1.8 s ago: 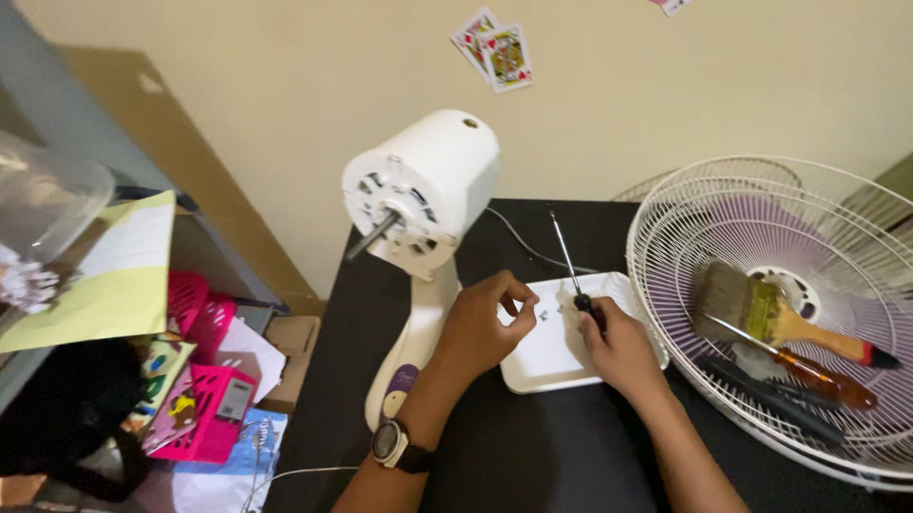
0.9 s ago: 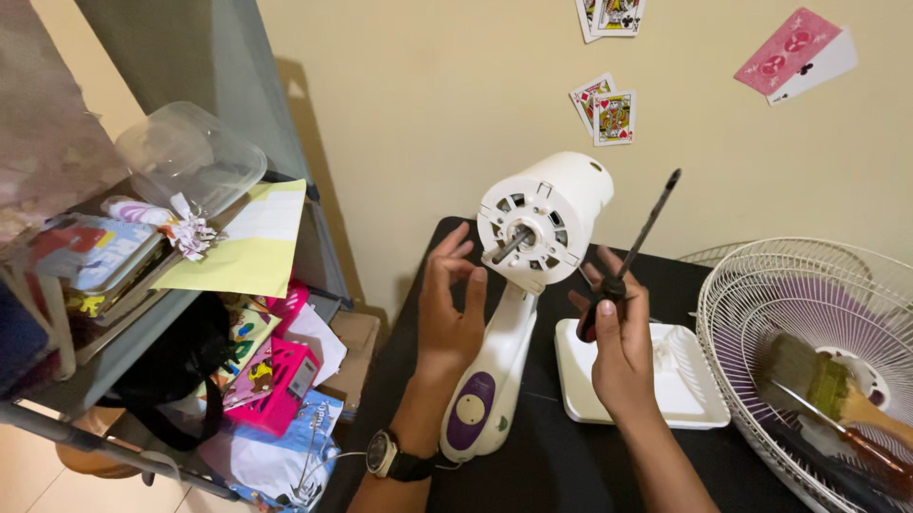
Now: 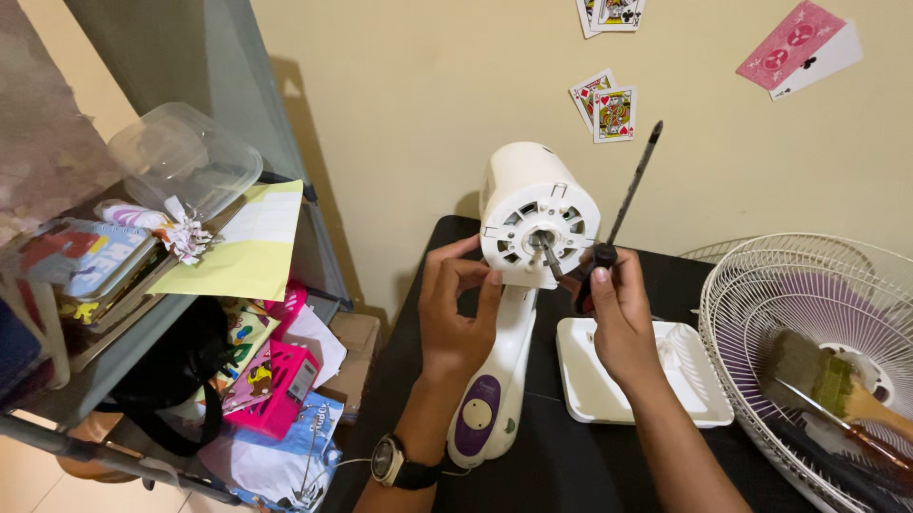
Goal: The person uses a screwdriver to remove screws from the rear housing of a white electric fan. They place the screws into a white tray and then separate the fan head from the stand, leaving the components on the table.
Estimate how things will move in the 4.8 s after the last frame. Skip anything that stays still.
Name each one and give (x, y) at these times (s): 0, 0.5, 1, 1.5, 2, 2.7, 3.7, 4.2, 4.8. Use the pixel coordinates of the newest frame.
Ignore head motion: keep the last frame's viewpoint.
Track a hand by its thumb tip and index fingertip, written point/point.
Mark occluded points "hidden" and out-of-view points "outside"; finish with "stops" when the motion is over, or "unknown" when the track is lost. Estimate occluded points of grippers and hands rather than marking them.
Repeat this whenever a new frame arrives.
black and red screwdriver: (609, 242) (610, 253) (624, 316) (595, 348) (583, 348) stops
white fan motor head with stand: (528, 271) (529, 270) (531, 268) (531, 268) (531, 268) (531, 268) (549, 273) stops
small metal screw: hidden hidden (540, 319) (548, 325) (548, 323) (543, 321) (604, 260) (594, 243) (595, 235)
left hand: (497, 271)/(485, 270) (507, 279)/(496, 275) (545, 319)/(538, 315) (551, 328)/(548, 320) (550, 329)/(543, 320) (540, 326)/(535, 308) (546, 261)/(543, 177) (545, 219)/(543, 173) (541, 212)/(540, 171)
right hand: (599, 268)/(588, 264) (603, 282)/(591, 262) (623, 338)/(624, 339) (601, 367)/(609, 365) (572, 336)/(566, 327) (551, 326)/(547, 323) (611, 268)/(611, 260) (601, 255)/(600, 248) (603, 241)/(602, 231)

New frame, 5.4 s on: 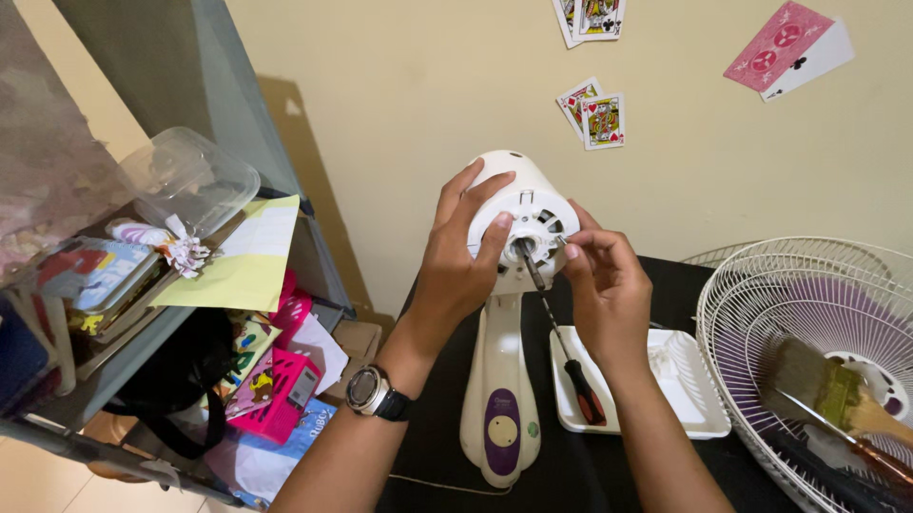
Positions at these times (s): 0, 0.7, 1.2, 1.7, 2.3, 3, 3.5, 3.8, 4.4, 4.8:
small metal screw: (562, 242) (549, 229) (527, 215) (517, 214) (507, 219) (515, 220) (516, 220) (519, 218) stops
left hand: (503, 215)/(507, 177) (495, 206)/(495, 171) (501, 209)/(496, 173) (495, 212)/(484, 175) (493, 215)/(483, 178) (497, 218)/(490, 179) (497, 218)/(489, 181) (498, 218)/(482, 176) (516, 338)/(501, 311) (521, 361)/(516, 330)
right hand: (572, 250)/(571, 241) (556, 235)/(558, 228) (540, 221)/(544, 211) (526, 221)/(535, 210) (518, 222)/(525, 211) (521, 212)/(544, 180) (522, 214)/(538, 182) (527, 217)/(538, 183) (589, 319)/(590, 292) (566, 378)/(579, 348)

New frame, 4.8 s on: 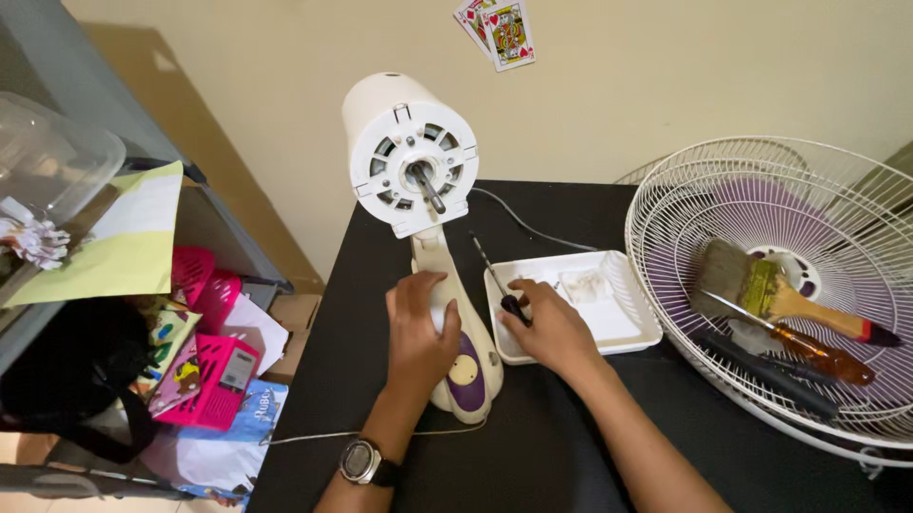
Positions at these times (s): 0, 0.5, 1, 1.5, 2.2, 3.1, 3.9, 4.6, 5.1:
black and red screwdriver: (505, 294) (525, 263) (555, 223) (584, 208) (517, 195) (511, 196) (504, 194) (514, 194) (538, 193)
left hand: (453, 306)/(442, 275) (447, 305)/(440, 273) (452, 305)/(446, 276) (456, 307)/(448, 277) (444, 207)/(446, 180) (431, 208)/(428, 190) (424, 208)/(421, 188) (433, 206)/(431, 189) (433, 205)/(433, 180)
right hand: (503, 315)/(514, 284) (529, 282)/(527, 262) (540, 300)/(557, 218) (593, 262)/(599, 219) (494, 210)/(497, 138) (489, 209)/(490, 206) (481, 200)/(481, 199) (491, 200)/(494, 200) (519, 199)/(531, 165)

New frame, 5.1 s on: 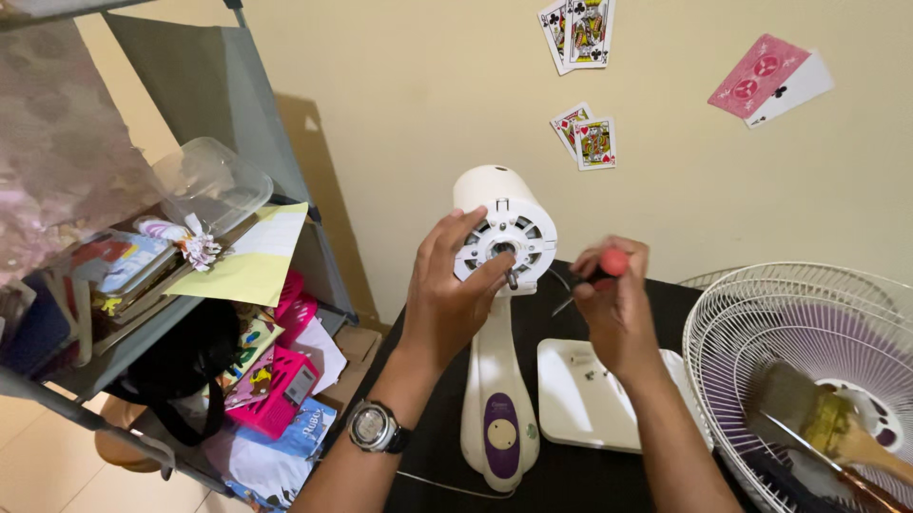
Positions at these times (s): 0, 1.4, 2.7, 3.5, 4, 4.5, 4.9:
black and red screwdriver: (598, 278) (554, 306) (579, 296) (566, 299) (571, 297) (583, 295) (589, 284)
left hand: (503, 273)/(508, 254) (484, 256)/(473, 211) (484, 237)/(485, 217) (484, 237)/(485, 220) (482, 245)/(481, 189) (494, 245)/(479, 188) (496, 243)/(483, 188)
right hand: (580, 280)/(595, 252) (559, 354)/(578, 318) (598, 337)/(618, 300) (577, 347)/(600, 301) (581, 324)/(606, 301) (595, 334)/(612, 296) (615, 316)/(629, 283)

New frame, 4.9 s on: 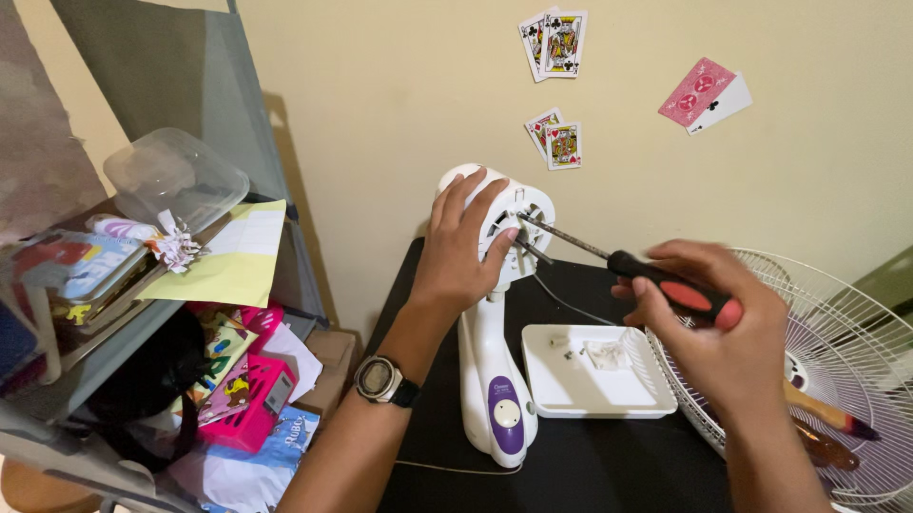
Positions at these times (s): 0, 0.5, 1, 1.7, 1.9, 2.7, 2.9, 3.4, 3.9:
black and red screwdriver: (616, 261) (620, 256) (625, 253) (626, 261) (629, 257) (634, 274) (626, 276) (621, 274) (618, 276)
small metal screw: (521, 215) (523, 214) (529, 214) (527, 213) (535, 215) (551, 226) (541, 222) stops
right hand: (641, 285)/(650, 259) (648, 295)/(683, 255) (668, 294)/(706, 264) (661, 308)/(702, 268) (663, 293)/(696, 274) (660, 313)/(691, 287) (648, 306)/(683, 302) (645, 302)/(673, 289) (644, 298)/(673, 290)

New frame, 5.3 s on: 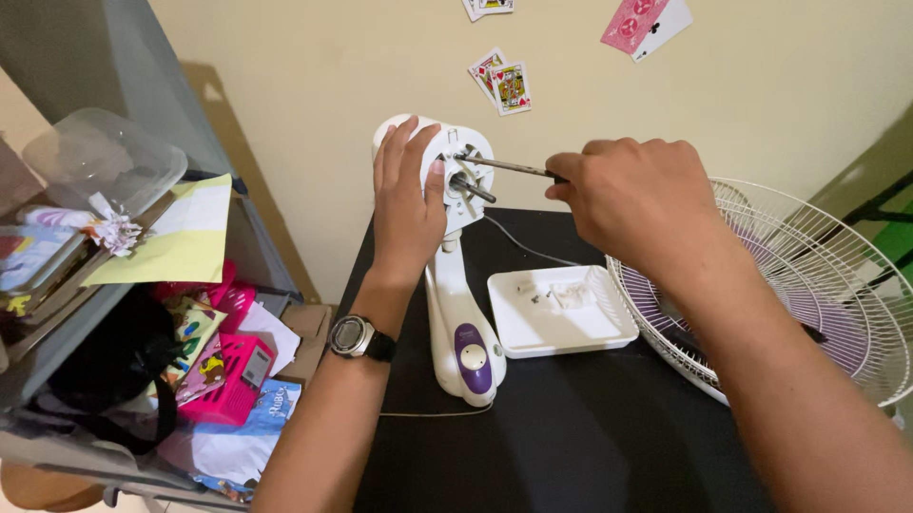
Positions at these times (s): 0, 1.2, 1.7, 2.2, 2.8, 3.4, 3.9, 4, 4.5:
black and red screwdriver: (556, 177) (554, 183) (545, 189) (543, 185) (538, 187) (536, 187) (553, 186) stops
right hand: (558, 190)/(565, 175) (552, 191)/(565, 184) (553, 200)/(561, 197) (560, 200)/(547, 191) (549, 205)/(549, 191) (555, 201)/(555, 195) (538, 187)/(534, 177) (530, 185)/(532, 184) (530, 188)/(528, 183)

